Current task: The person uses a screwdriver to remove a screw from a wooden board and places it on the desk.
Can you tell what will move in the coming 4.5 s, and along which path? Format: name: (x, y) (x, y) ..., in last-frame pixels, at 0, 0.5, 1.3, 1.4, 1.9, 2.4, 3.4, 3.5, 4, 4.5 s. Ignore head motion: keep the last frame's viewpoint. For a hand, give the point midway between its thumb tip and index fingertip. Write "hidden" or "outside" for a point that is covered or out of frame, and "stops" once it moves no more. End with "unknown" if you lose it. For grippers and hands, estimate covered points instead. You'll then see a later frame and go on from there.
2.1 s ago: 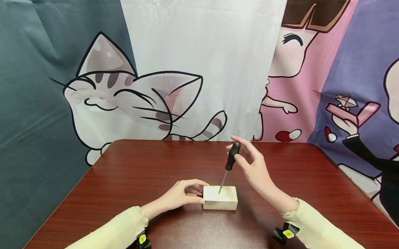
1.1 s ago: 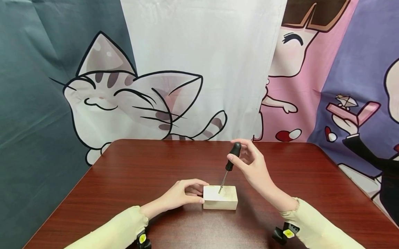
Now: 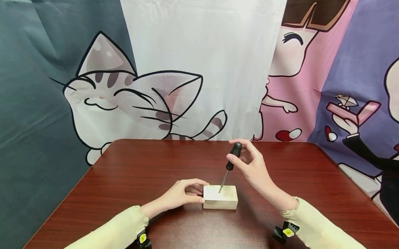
black-handled screwdriver: (231, 164) (231, 163) (232, 163) (231, 162) (232, 163) (234, 163) (233, 163) (234, 163) (235, 162) (249, 160)
right hand: (229, 149) (230, 149) (230, 148) (232, 146) (231, 150) (236, 149) (236, 152) (237, 152) (241, 151) (252, 151)

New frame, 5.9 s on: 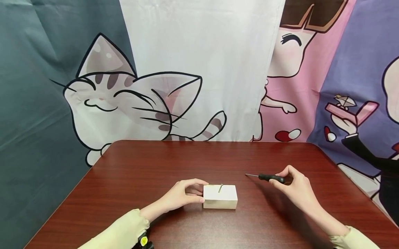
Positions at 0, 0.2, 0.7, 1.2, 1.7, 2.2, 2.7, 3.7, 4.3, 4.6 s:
black-handled screwdriver: (264, 177) (264, 178) (263, 186) (261, 188) stops
small metal screw: (220, 188) (220, 188) (220, 188) (220, 188) (220, 188) (221, 188) (221, 188) (218, 185) (206, 183) (201, 182)
left hand: (206, 194) (206, 193) (206, 193) (209, 186) (220, 184) (222, 191) (222, 192) (220, 188) (207, 186) (200, 184)
right hand: (275, 181) (274, 181) (269, 188) (267, 196) (266, 198) stops

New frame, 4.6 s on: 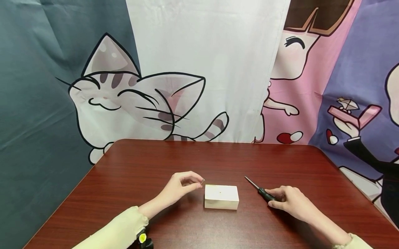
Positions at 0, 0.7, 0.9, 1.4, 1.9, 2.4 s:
small metal screw: (203, 182) (187, 182) (184, 185) (174, 185) (171, 186) (166, 183)
left hand: (202, 184) (187, 184) (183, 186) (173, 187) (169, 187) (165, 184)

